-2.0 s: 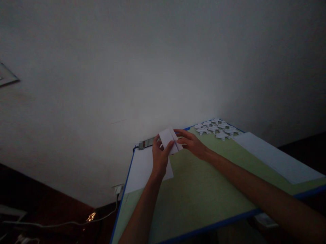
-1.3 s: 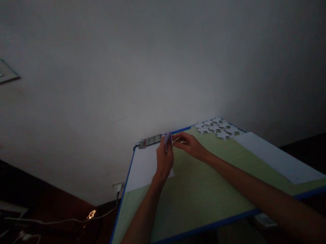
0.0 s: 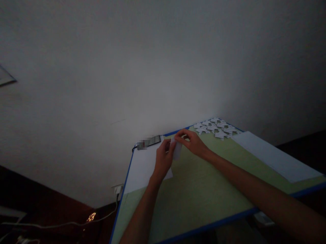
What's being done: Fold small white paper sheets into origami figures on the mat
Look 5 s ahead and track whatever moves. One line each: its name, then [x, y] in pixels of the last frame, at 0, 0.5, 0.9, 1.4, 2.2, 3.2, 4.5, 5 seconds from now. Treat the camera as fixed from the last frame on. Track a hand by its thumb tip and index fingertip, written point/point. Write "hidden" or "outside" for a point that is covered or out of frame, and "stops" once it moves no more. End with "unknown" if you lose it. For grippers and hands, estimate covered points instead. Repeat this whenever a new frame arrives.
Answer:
left hand: [175, 142]/[175, 143] [173, 142]/[174, 142] [174, 143]/[176, 143] [176, 145]/[176, 145] [172, 140]/[172, 140] [174, 148]/[175, 148] [175, 144]/[175, 146] [167, 142]/[167, 142]
right hand: [175, 137]/[176, 138] [175, 138]/[174, 138] [174, 140]/[175, 141] [180, 139]/[181, 140] [177, 142]/[176, 141] [178, 147]/[178, 147] [179, 145]/[178, 145] [185, 141]/[184, 142]

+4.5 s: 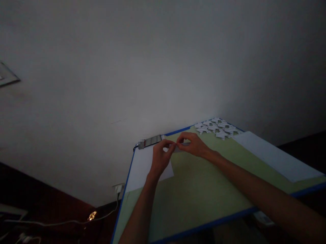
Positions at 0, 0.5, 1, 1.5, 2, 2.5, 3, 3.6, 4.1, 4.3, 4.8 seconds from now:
folded white paper sheet: [176, 147] [175, 145] [170, 141] [176, 153] [179, 148] [185, 131] [172, 137] [173, 139] [173, 138] [173, 138] [173, 141]
left hand: [175, 144]/[175, 146] [168, 142]/[167, 142] [163, 140]/[163, 142] [174, 145]/[174, 146] [174, 148]/[174, 150] [172, 144]/[173, 146] [169, 142]/[168, 147] [171, 143]/[173, 141] [170, 141]/[171, 139] [171, 141]/[172, 140] [172, 143]/[174, 143]
right hand: [179, 145]/[178, 145] [185, 141]/[184, 142] [179, 135]/[178, 132] [177, 140]/[176, 141] [180, 134]/[180, 135] [191, 124]/[191, 124] [180, 136]/[178, 126] [178, 139]/[174, 139] [179, 138]/[174, 137] [179, 138]/[174, 137] [176, 143]/[173, 141]

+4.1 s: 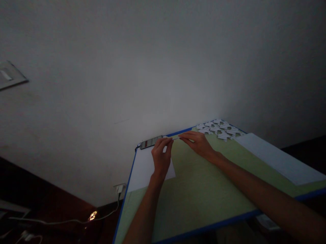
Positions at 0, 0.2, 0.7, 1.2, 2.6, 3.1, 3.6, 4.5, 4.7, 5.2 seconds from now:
folded white paper sheet: [176, 138] [176, 139] [176, 141] [175, 144] [177, 145] [181, 144] [179, 150] [170, 139] [172, 139] [182, 148]
left hand: [172, 142]/[174, 140] [173, 142]/[174, 141] [174, 143]/[176, 143] [173, 142]/[174, 143] [175, 143]/[174, 144] [175, 142]/[173, 143] [174, 142]/[173, 144] [158, 138]/[157, 139] [161, 137]/[160, 139] [178, 143]/[177, 147]
right hand: [181, 139]/[177, 138] [181, 139]/[176, 138] [178, 143]/[176, 141] [179, 141]/[178, 141] [178, 142]/[178, 142] [179, 139]/[178, 139] [177, 143]/[176, 144] [182, 135]/[182, 132] [180, 137]/[181, 136] [181, 135]/[179, 134]

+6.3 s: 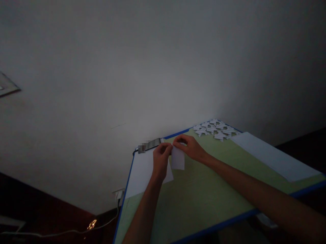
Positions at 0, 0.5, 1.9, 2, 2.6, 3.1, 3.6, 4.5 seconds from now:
folded white paper sheet: [177, 157] [176, 159] [185, 145] [181, 151] [177, 156] [172, 156] [175, 151] [174, 152]
left hand: [172, 146]/[172, 147] [173, 147]/[173, 149] [173, 148]/[173, 150] [175, 146]/[175, 147] [175, 146]/[174, 148] [166, 144]/[166, 145] [167, 143]/[166, 143] [165, 144]/[164, 145]
right hand: [173, 144]/[174, 144] [172, 144]/[173, 145] [183, 132]/[183, 133] [178, 138]/[178, 139] [175, 145]/[176, 146] [181, 143]/[180, 145] [175, 142]/[175, 141] [179, 147]/[180, 149]

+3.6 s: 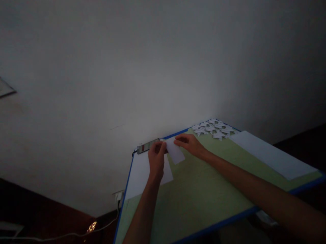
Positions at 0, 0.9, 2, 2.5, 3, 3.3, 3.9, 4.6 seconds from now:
folded white paper sheet: [174, 150] [174, 152] [169, 148] [167, 142] [170, 141] [169, 143] stops
left hand: [166, 143]/[165, 143] [164, 144]/[164, 145] [158, 145]/[158, 146] [171, 143]/[171, 143] [169, 146]/[167, 144] [166, 150]/[162, 144] [167, 144]/[166, 142] [165, 144]/[157, 143]
right hand: [174, 142]/[174, 141] [178, 147]/[179, 149] [172, 157]/[167, 141] [172, 143]/[169, 141] [180, 138]/[176, 134] [178, 138]/[173, 139] [172, 153]/[174, 138] [178, 141]/[175, 143]

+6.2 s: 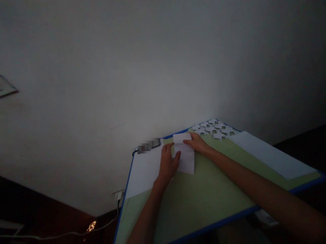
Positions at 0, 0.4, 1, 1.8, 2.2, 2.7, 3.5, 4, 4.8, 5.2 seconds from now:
folded white paper sheet: [184, 152] [185, 152] [184, 151] [188, 150] [184, 150] [181, 157] [177, 161] [176, 157] stops
left hand: [180, 152]/[177, 144] [182, 153]/[174, 146] [184, 156]/[177, 150] [189, 162]/[181, 145] [177, 145]/[179, 144] [177, 146]/[178, 146] [172, 144]/[173, 148] [170, 142]/[174, 142] [171, 142]/[172, 140] [168, 142]/[168, 141]
right hand: [184, 142]/[182, 138] [185, 139]/[184, 136] [186, 132]/[186, 130] [188, 131]/[188, 129] [182, 137]/[185, 125] [178, 145]/[178, 131] [175, 151]/[166, 145] [175, 150]/[167, 142] [174, 147]/[168, 142] [173, 150]/[167, 142]

